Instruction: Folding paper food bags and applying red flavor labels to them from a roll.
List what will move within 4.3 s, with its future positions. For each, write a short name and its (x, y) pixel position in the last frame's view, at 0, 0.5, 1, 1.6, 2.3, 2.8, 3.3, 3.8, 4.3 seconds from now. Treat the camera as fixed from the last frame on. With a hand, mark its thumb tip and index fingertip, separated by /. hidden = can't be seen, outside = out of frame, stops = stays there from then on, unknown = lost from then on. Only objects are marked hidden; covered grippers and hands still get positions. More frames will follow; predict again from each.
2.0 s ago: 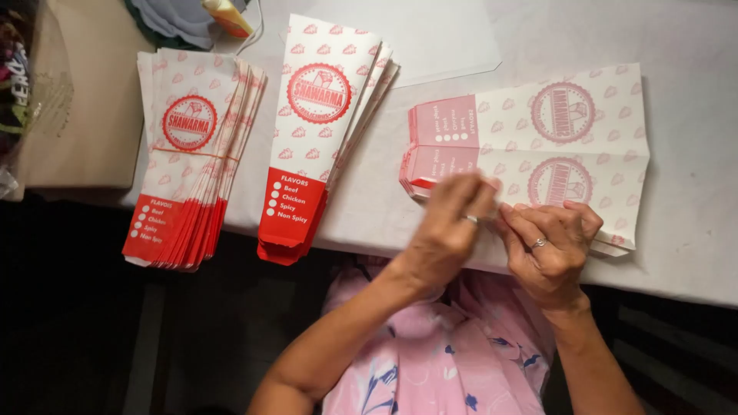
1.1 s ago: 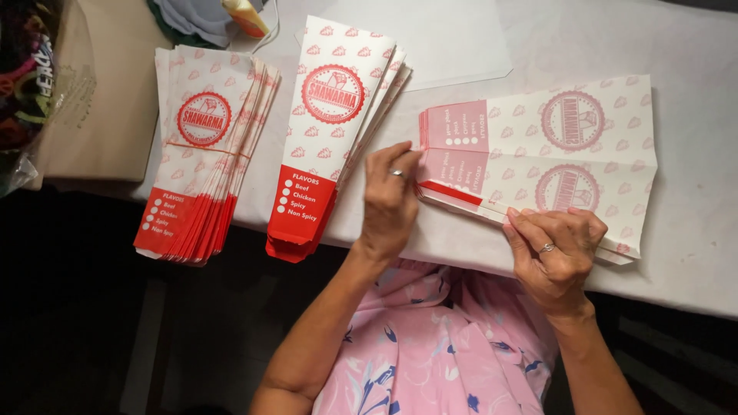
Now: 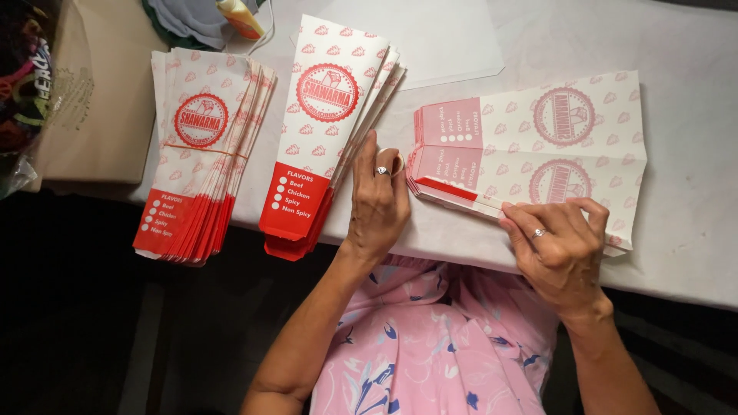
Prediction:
red and white shawarma paper bag: (537, 152) (536, 155) (538, 156) (552, 112) (545, 140) (538, 147) (543, 163) stops
left hand: (397, 165)/(395, 175) (436, 182)/(441, 189) (453, 175)/(446, 182) (488, 224)/(473, 200) (500, 228)/(486, 175) (501, 225)/(484, 177) (501, 223)/(484, 177) (471, 172)/(474, 168) (458, 160)/(462, 171)
right hand: (504, 211)/(505, 208) (507, 206)/(511, 211) (504, 208)/(511, 208) (618, 142)/(611, 162) (504, 174)/(522, 187) (548, 78)/(549, 81) (519, 174)/(512, 177) (514, 188)/(510, 184) (544, 200)/(539, 200)

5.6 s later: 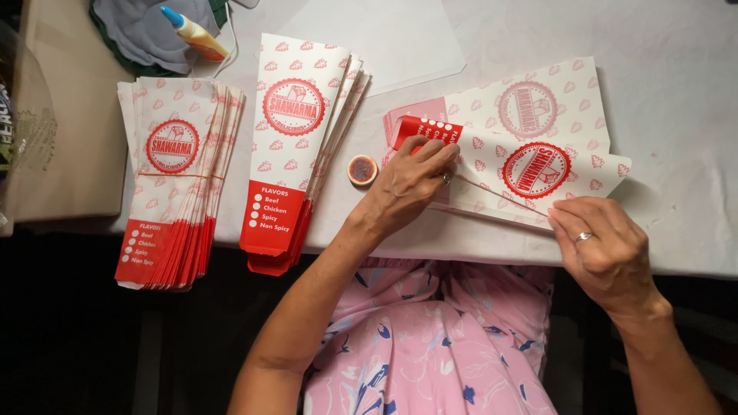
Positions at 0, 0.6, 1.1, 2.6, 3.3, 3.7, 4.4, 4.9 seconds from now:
red and white shawarma paper bag: (514, 163) (514, 163) (509, 162) (508, 150) (490, 159) (496, 163) (488, 166) (494, 171)
left hand: (440, 161)/(433, 184) (445, 163)/(452, 175) (455, 179)/(463, 178) (508, 256)/(511, 199) (509, 257)/(505, 180) (511, 261)/(506, 181) (501, 259)/(498, 188) (501, 258)/(499, 188)
right hand: (557, 209)/(556, 212) (565, 209)/(563, 214) (569, 216)/(544, 212) (411, 133)/(400, 115) (525, 152)/(513, 133) (475, 149)/(466, 130) (485, 160)/(478, 141) (521, 156)/(518, 141)

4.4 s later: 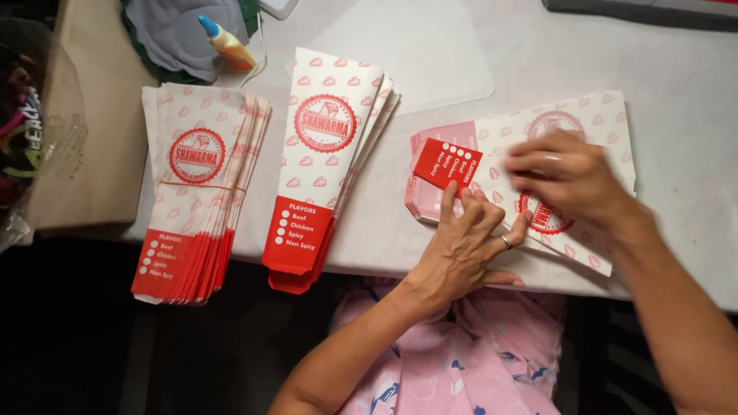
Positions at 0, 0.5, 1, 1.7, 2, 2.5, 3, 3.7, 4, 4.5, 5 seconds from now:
red and white shawarma paper bag: (519, 194) (521, 197) (517, 194) (429, 104) (314, 144) (316, 146) (312, 153) stops
red and white shawarma paper bag: (525, 134) (525, 134) (525, 134) (525, 134) (525, 134) (525, 134) (525, 134) (527, 177) stops
left hand: (524, 285)/(525, 215) (524, 284)/(526, 214) (476, 212)/(526, 206) (383, 159)/(370, 162) (351, 187)/(285, 161) (356, 201)/(290, 170) (427, 216)/(409, 174) (426, 221)/(425, 183) (442, 224)/(431, 187) stops
right hand: (512, 186)/(507, 167) (548, 184)/(546, 169) (680, 223)/(700, 211) (678, 222)/(695, 210) (671, 220)/(687, 208) (658, 228)/(692, 210) (671, 230)/(718, 204) (575, 267)/(613, 239) (547, 255)/(558, 241) (526, 243)/(531, 235) (529, 240)/(532, 233)

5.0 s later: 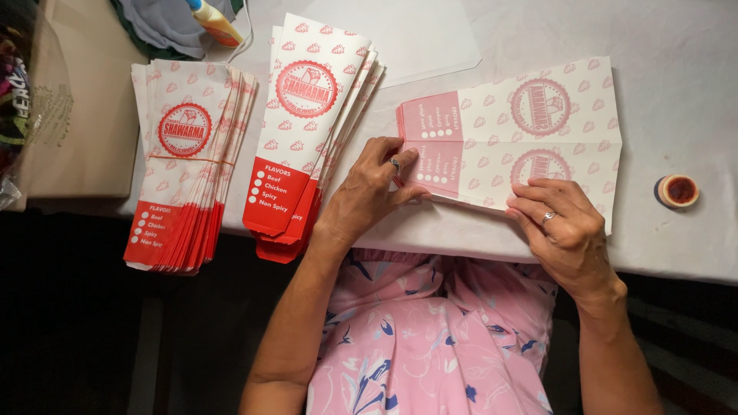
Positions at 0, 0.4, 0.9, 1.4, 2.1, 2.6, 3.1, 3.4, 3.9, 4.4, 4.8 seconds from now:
red and white shawarma paper bag: (514, 142) (516, 142) (516, 141) (515, 142) (515, 142) (514, 140) (510, 136) (511, 133) stops
left hand: (427, 193)/(412, 155) (428, 190)/(412, 157) (435, 180)/(430, 179) (431, 180)/(430, 179) (432, 171)/(424, 174) (428, 178)/(425, 178) (420, 180)/(416, 180) (420, 173)/(413, 177) (423, 168)/(413, 175) (413, 163)/(406, 167) (431, 193)/(438, 179)
right hand: (510, 206)/(512, 198) (513, 200)/(513, 200) (507, 202)/(517, 204) (506, 202)/(517, 206) (498, 196)/(510, 201) (470, 192)/(478, 190) (460, 189)/(465, 193) (463, 186)/(468, 189) (466, 185)/(466, 177) (466, 187)/(465, 178) (475, 187)/(483, 187)

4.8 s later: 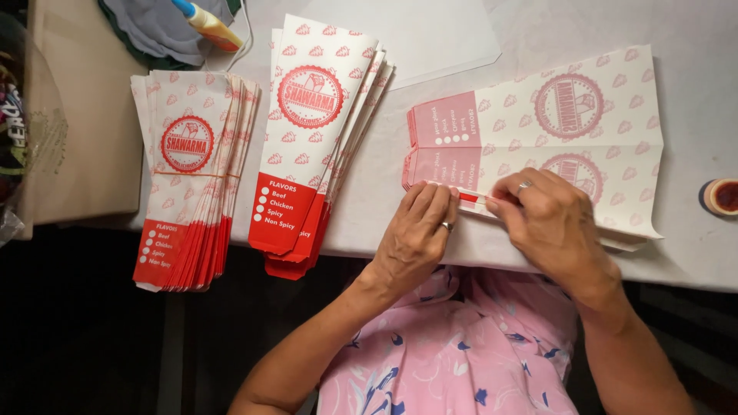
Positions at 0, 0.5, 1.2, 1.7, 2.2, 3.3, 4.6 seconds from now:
left hand: (444, 209)/(453, 194) (477, 222)/(495, 199) (498, 254)/(514, 207) (500, 270)/(530, 206) (502, 270)/(531, 207) (503, 267)/(528, 207) (502, 268)/(525, 204)
right hand: (493, 198)/(502, 199) (514, 206)/(521, 201) (548, 212)/(556, 212) (569, 212)/(587, 218) (578, 214)/(603, 224) (706, 196)/(733, 191) (528, 233)/(537, 219)

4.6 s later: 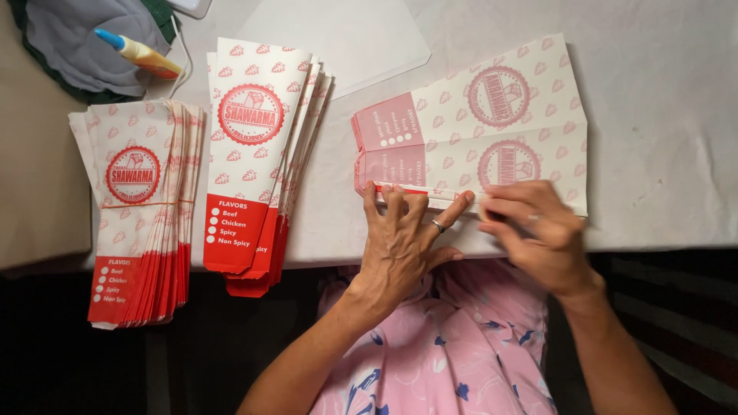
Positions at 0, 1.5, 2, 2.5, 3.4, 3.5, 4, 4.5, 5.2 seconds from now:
left hand: (462, 257)/(471, 193) (466, 208)/(456, 189) (438, 199)/(430, 184) (345, 181)/(337, 162) (379, 174)/(387, 174) (376, 171)/(384, 175) (379, 185)/(384, 193) (416, 205)/(429, 193) (436, 230)/(422, 208)
right hand: (477, 219)/(482, 205) (470, 206)/(468, 205) (467, 206)/(468, 205) (463, 209)/(466, 204) (459, 197)/(471, 202) (463, 194)/(474, 202) (463, 197)/(470, 200) (463, 199)/(470, 198) (457, 179)/(473, 195)

